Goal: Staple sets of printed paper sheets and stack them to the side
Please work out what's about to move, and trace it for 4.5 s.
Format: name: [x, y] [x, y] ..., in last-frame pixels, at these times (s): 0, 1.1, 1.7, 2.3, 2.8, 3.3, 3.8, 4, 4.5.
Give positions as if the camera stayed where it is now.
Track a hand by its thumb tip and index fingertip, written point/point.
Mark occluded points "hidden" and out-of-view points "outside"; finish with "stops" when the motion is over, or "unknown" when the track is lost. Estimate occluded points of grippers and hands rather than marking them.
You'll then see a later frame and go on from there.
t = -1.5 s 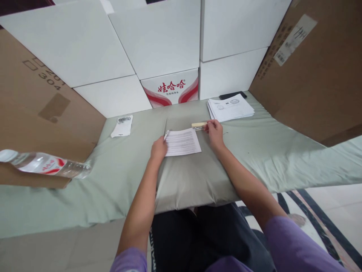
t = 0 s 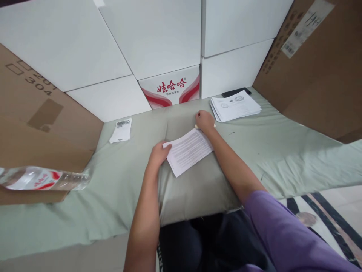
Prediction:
set of printed text sheets: [188, 151] [171, 135] [190, 138] [190, 137] [184, 138] [182, 143] [185, 143] [186, 144] [189, 146]
left hand: [170, 146]/[171, 148] [146, 133]/[150, 134] [176, 139]/[176, 135] [178, 138]/[179, 136] [168, 140]/[169, 137] [167, 144]/[168, 143] [168, 144]/[169, 144] [168, 145]/[170, 145] [171, 147]/[173, 145]
right hand: [198, 114]/[198, 117] [181, 116]/[181, 119] [206, 131]/[201, 129] [204, 132]/[199, 132] [211, 123]/[208, 123] [221, 118]/[219, 121] [209, 114]/[207, 116] [200, 114]/[198, 116] [198, 116]/[198, 119]

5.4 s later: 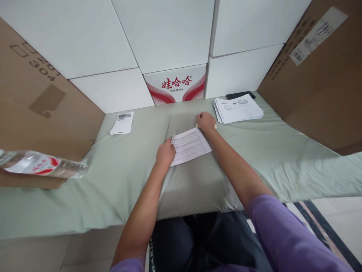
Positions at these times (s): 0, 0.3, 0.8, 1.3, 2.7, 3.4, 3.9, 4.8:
set of printed text sheets: [190, 146] [190, 146] [190, 147] [191, 146] [180, 148] [180, 148] [188, 147] [190, 147]
cream stapler: [205, 126] [205, 126] [212, 126] [213, 125] hidden [213, 126] stops

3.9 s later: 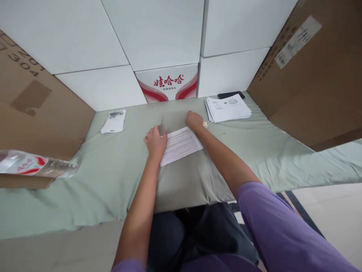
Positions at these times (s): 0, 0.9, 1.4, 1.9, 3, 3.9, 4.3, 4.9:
set of printed text sheets: [181, 145] [182, 145] [184, 149] [185, 149] [183, 149] [171, 130] [181, 128] [229, 107]
cream stapler: [204, 125] [205, 124] [203, 125] [193, 126] [194, 128] [201, 126] stops
left hand: [165, 132]/[162, 127] [159, 136]/[159, 136] [161, 136]/[162, 138] [165, 138]/[165, 142] [173, 142]/[166, 139] [144, 130]/[147, 133] [158, 132]/[159, 131] [168, 137]/[168, 133]
right hand: [190, 117]/[189, 117] [190, 116]/[190, 118] [187, 116]/[190, 121] [188, 115]/[190, 120] [193, 125]/[194, 129] [190, 132]/[190, 134] [195, 123]/[197, 127] [244, 111]/[242, 110]

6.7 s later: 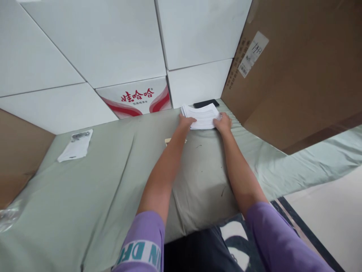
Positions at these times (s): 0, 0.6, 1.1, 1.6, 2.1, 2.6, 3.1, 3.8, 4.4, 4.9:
set of printed text sheets: [201, 115] [203, 122] [177, 161] [175, 159] [113, 138] [113, 140] [116, 139] [110, 137] [95, 129] [137, 110]
thick stack of printed papers: [201, 119] [203, 126] [166, 174] [158, 170] [51, 163] [63, 155] [57, 160] [23, 174] stops
left hand: [197, 121]/[187, 114] [192, 136]/[185, 125] [161, 172]/[156, 160] [157, 165]/[157, 160] [95, 148]/[94, 145] [93, 145]/[87, 141] [101, 148]/[91, 142] [86, 146]/[87, 143] [73, 139]/[75, 137] [98, 149]/[87, 151]
right hand: [215, 120]/[220, 114] [216, 114]/[215, 111] [192, 161]/[189, 152] [185, 162]/[184, 153] [125, 135]/[127, 131] [125, 140]/[129, 135] [138, 135]/[142, 133] [135, 134]/[136, 133] [113, 128]/[117, 130] [149, 120]/[151, 116]

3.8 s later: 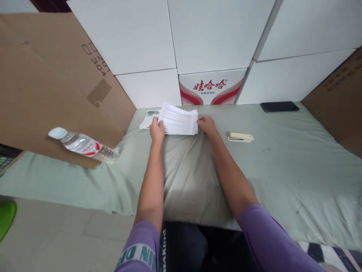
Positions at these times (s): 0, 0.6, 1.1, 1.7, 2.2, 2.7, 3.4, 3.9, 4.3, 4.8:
set of printed text sheets: [178, 119] [176, 109] [206, 99] [208, 114] [216, 102] [206, 102] [182, 123] [179, 117] [185, 118] [209, 144]
sheets with round diagrams: hidden hidden [179, 121] [179, 121] [174, 118] [173, 118] [161, 119] [159, 120] [162, 123] hidden
left hand: [161, 122]/[161, 120] [160, 114]/[159, 112] [166, 127]/[158, 126] [160, 127]/[159, 128] [155, 123]/[157, 123] [153, 124]/[150, 119] [157, 125]/[157, 126] [158, 121]/[156, 119] [161, 116]/[156, 109] [196, 141]/[192, 136]
right hand: [198, 121]/[198, 121] [191, 111]/[190, 114] [216, 111]/[216, 108] [217, 118]/[219, 111] [225, 109]/[230, 98] [215, 111]/[216, 104] [193, 121]/[188, 118] [196, 112]/[194, 103] [206, 112]/[203, 105] [226, 144]/[221, 140]

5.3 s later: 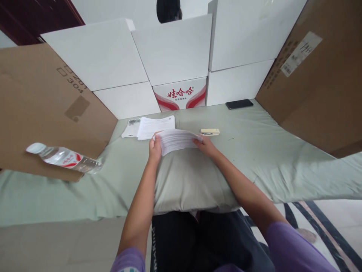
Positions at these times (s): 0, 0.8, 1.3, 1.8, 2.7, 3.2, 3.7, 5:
set of printed text sheets: [178, 141] [178, 163] [182, 163] [188, 150] [188, 150] [189, 150] [185, 149] [190, 154]
left hand: [158, 135]/[163, 135] [175, 140]/[174, 144] [176, 137]/[176, 142] [178, 130]/[179, 135] [177, 129]/[178, 135] [178, 130]/[180, 135] [174, 131]/[175, 135] [179, 133]/[180, 137]
right hand: [193, 139]/[191, 143] [189, 156]/[191, 157] [203, 135]/[203, 138] [219, 124]/[219, 128] [211, 134]/[206, 130] [215, 124]/[212, 118] [213, 129]/[210, 129] [203, 140]/[204, 142]

